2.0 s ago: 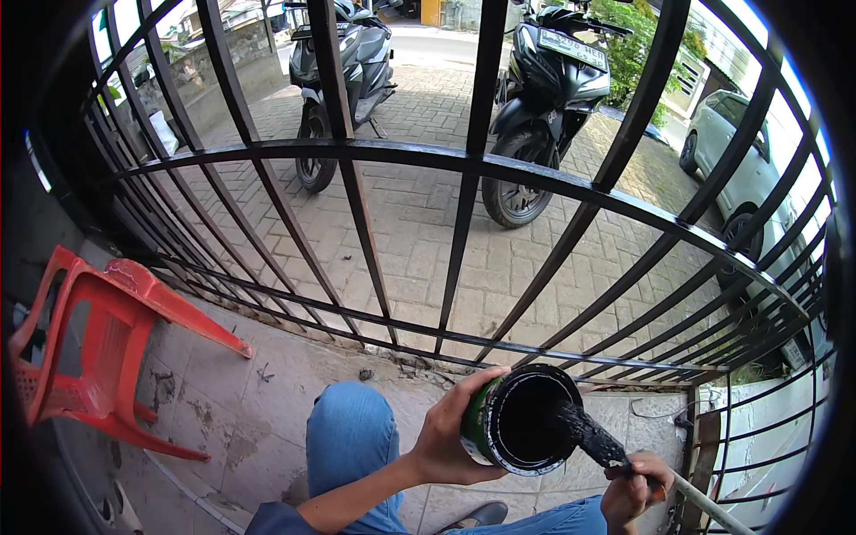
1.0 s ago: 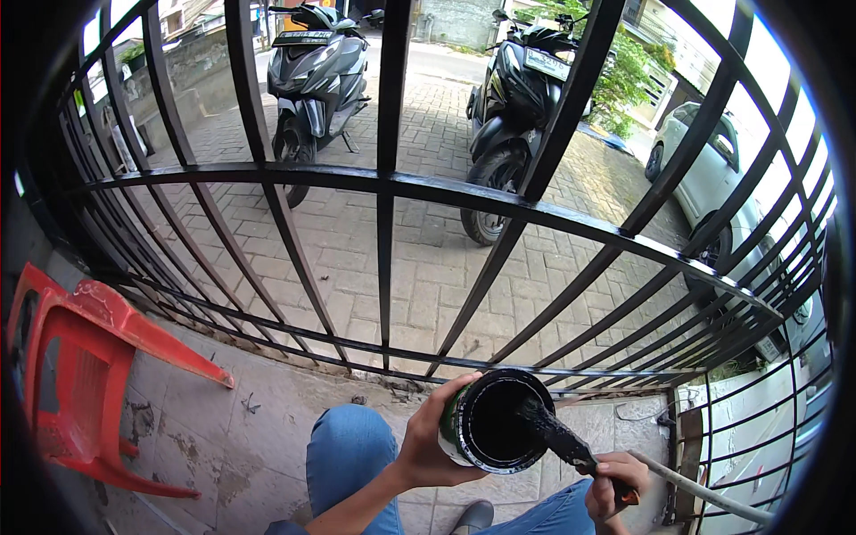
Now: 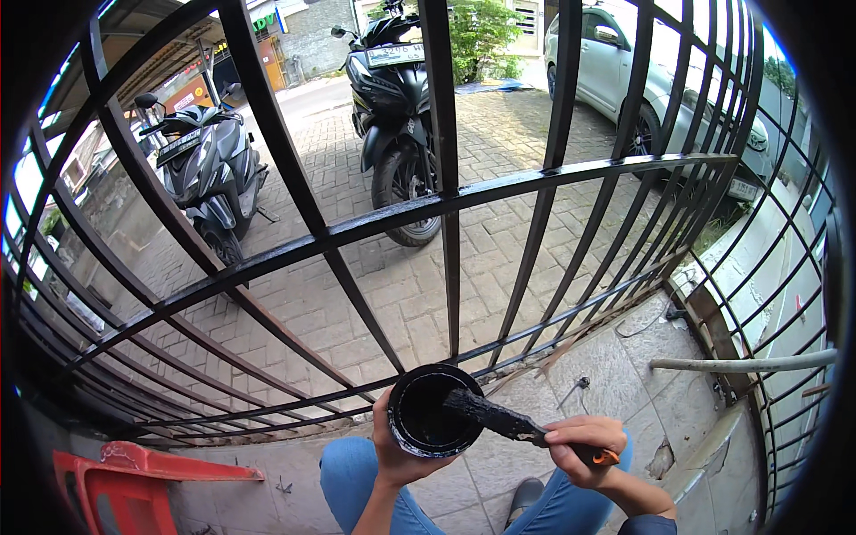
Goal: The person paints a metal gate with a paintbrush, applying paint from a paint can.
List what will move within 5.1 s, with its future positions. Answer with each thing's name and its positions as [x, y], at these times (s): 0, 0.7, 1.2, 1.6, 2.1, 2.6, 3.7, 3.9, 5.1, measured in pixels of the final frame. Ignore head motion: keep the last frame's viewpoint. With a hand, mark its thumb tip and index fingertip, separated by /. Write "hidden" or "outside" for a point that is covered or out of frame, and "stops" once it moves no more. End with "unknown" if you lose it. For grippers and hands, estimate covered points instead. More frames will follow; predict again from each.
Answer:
open can of black paint: [435, 411] [390, 402] [387, 404] [394, 403] [384, 406] [388, 404] [376, 410] stops
paintbrush with orange-tipped handle: [528, 429] [488, 327] [501, 291] [500, 283] [516, 278] [491, 303] [468, 359] [467, 372] [462, 372]
left hand: [462, 450]/[400, 386] [432, 441]/[365, 395] [428, 441]/[363, 395] [435, 445]/[372, 394] [424, 448]/[360, 395] [428, 447]/[367, 395] [420, 451]/[369, 404] [419, 454]/[373, 406] [407, 458]/[369, 405]
right hand: [553, 444]/[550, 433] [506, 355]/[497, 342] [510, 325]/[510, 308] [518, 316]/[509, 304] [527, 319]/[520, 306] [504, 336]/[500, 321] [477, 389]/[475, 373] [474, 395]/[473, 381] [458, 391]/[463, 380]

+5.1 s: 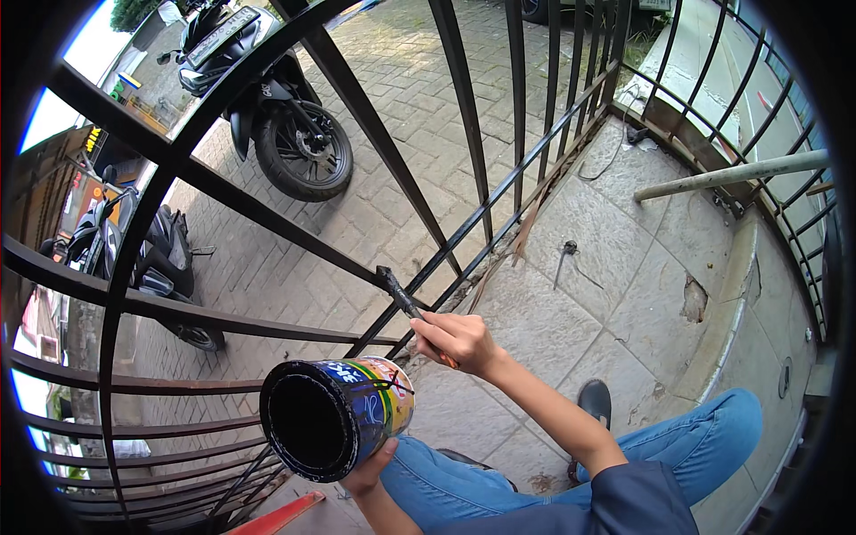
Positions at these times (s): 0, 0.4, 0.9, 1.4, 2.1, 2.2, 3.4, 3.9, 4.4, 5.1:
open can of black paint: [336, 416] [337, 413] [336, 416] [331, 419] [330, 416] [330, 416] [334, 412] [332, 413] [328, 412] [345, 401]
paintbrush with orange-tipped handle: [413, 313] [423, 310] [425, 309] [408, 307] [406, 296] [404, 300] [428, 311] [423, 309] [421, 302] [355, 269]
left hand: [394, 442]/[326, 405] [396, 439]/[332, 402] [398, 440]/[346, 406] [394, 445]/[338, 409] [392, 443]/[330, 407] [392, 443]/[331, 407] [398, 440]/[337, 404] [395, 441]/[335, 405] [394, 438]/[343, 407] [404, 430]/[330, 395]
right hand: [421, 336]/[417, 323] [420, 311]/[421, 305] [430, 310]/[428, 302] [428, 323]/[424, 315] [421, 307]/[415, 298] [426, 313]/[419, 303] [433, 308]/[432, 304] [431, 310]/[426, 306] [434, 303]/[423, 298] [378, 272]/[358, 261]

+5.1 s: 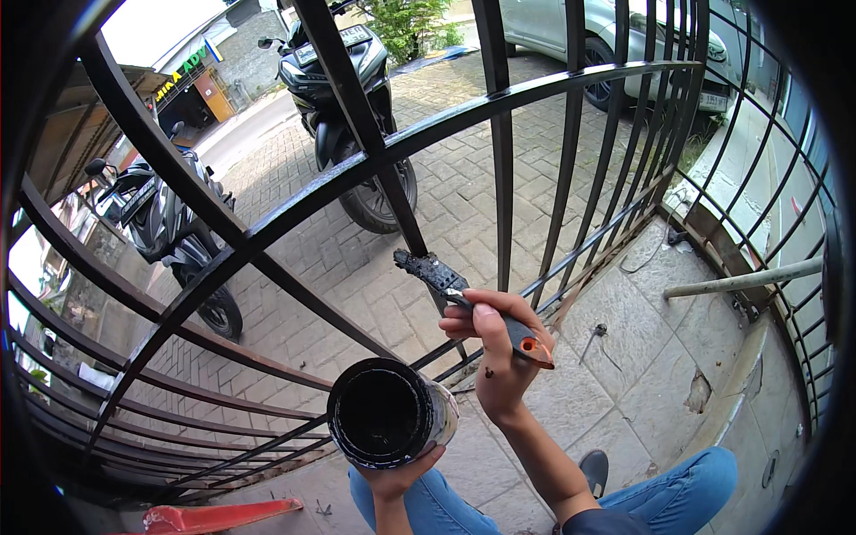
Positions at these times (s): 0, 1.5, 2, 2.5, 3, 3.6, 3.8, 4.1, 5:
open can of black paint: [391, 413] [371, 417] [385, 411] [426, 418] [425, 428] [420, 412] [422, 410] [427, 407] [411, 407]
paintbrush with orange-tipped handle: [465, 297] [481, 326] [500, 351] [496, 434] [456, 452] [511, 401] [509, 404] [509, 383] [537, 330]
left hand: [440, 450]/[376, 406] [418, 452]/[351, 408] [433, 449]/[369, 405] [458, 446]/[372, 393] [480, 452]/[389, 399] [460, 443]/[364, 393] [464, 443]/[371, 390] [465, 438]/[381, 393] [451, 442]/[371, 401]
right hand: [485, 303]/[468, 291] [492, 320]/[481, 320] [512, 350]/[507, 342] [525, 455]/[511, 437] [469, 445]/[464, 429] [518, 402]/[513, 394] [531, 395]/[521, 390] [547, 370]/[534, 369] [551, 332]/[545, 325]

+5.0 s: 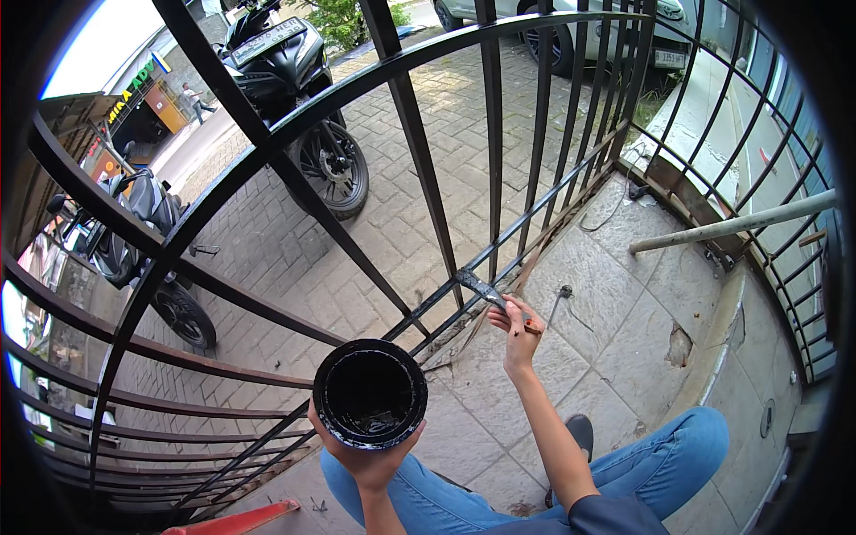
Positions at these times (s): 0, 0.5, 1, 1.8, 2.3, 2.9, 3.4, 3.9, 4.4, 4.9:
paintbrush with orange-tipped handle: [498, 300] [495, 254] [487, 301] [488, 292] [480, 185] [492, 136] [452, 163] [456, 162] [466, 224] [477, 140]
left hand: [417, 426]/[330, 394] [416, 424]/[333, 392] [417, 422]/[328, 390] [413, 425]/[321, 385] stops
right hand: [512, 301]/[505, 294] [518, 262]/[506, 248] [499, 298]/[492, 293] [498, 285]/[489, 282] [510, 192]/[491, 184] [508, 133]/[482, 131] [495, 175]/[476, 158] [496, 172]/[475, 159] [491, 231]/[478, 223] [498, 144]/[476, 138]

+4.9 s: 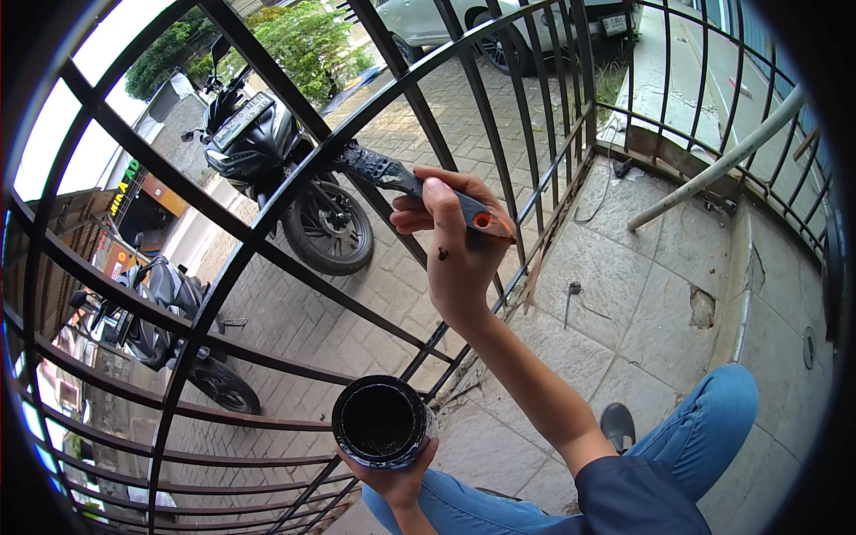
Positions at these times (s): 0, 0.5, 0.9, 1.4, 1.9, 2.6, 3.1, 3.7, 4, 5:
open can of black paint: [383, 423] [384, 421] [381, 425] [381, 425] [382, 423] [382, 425] [384, 424] [428, 404] [386, 409] hidden
paintbrush with orange-tipped handle: [417, 187] [475, 296] [439, 198] [474, 307] [456, 267] [463, 287] [475, 301] [572, 225] [648, 70] hidden
left hand: [438, 443]/[350, 420] [440, 443]/[349, 418] [436, 445]/[343, 422] [435, 447]/[340, 428] [433, 444]/[347, 421] [435, 446]/[340, 424] [436, 444]/[344, 425] [481, 429]/[378, 396] [510, 465]/[280, 375] unknown
right hand: [435, 186]/[418, 185] [488, 288]/[478, 287] [457, 198]/[439, 198] [489, 304]/[482, 306] [468, 257]/[460, 261] [481, 292]/[471, 284] [485, 295]/[479, 295] [635, 233]/[610, 223] [728, 55]/[687, 54] unknown

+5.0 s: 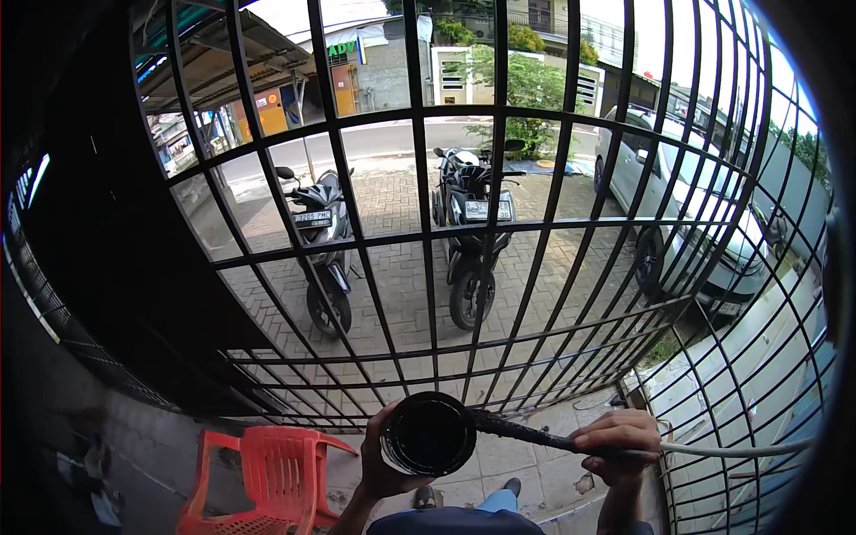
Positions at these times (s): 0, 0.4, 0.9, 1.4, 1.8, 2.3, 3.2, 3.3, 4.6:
open can of black paint: [428, 435] [410, 447] [423, 465] [432, 467] [435, 464] [434, 464] [464, 459] [466, 460] [469, 436]
paintbrush with orange-tipped handle: [555, 441] [463, 479] [445, 481] [448, 485] [474, 484] [479, 495] [500, 475] [500, 474] [499, 447]
left hand: [445, 472]/[399, 405] [418, 475]/[378, 410] [423, 483]/[405, 433] [431, 483]/[416, 435] [434, 482]/[412, 428] [435, 485]/[410, 426] [466, 486]/[455, 431] [467, 486]/[456, 432] [477, 457]/[459, 416]
right hand: [572, 462]/[578, 438] [484, 502]/[478, 481] [457, 498]/[436, 471] [459, 500]/[444, 475] [475, 498]/[474, 477] [488, 509]/[492, 496] [505, 487]/[511, 479] [506, 487]/[512, 480] [503, 465]/[508, 457]

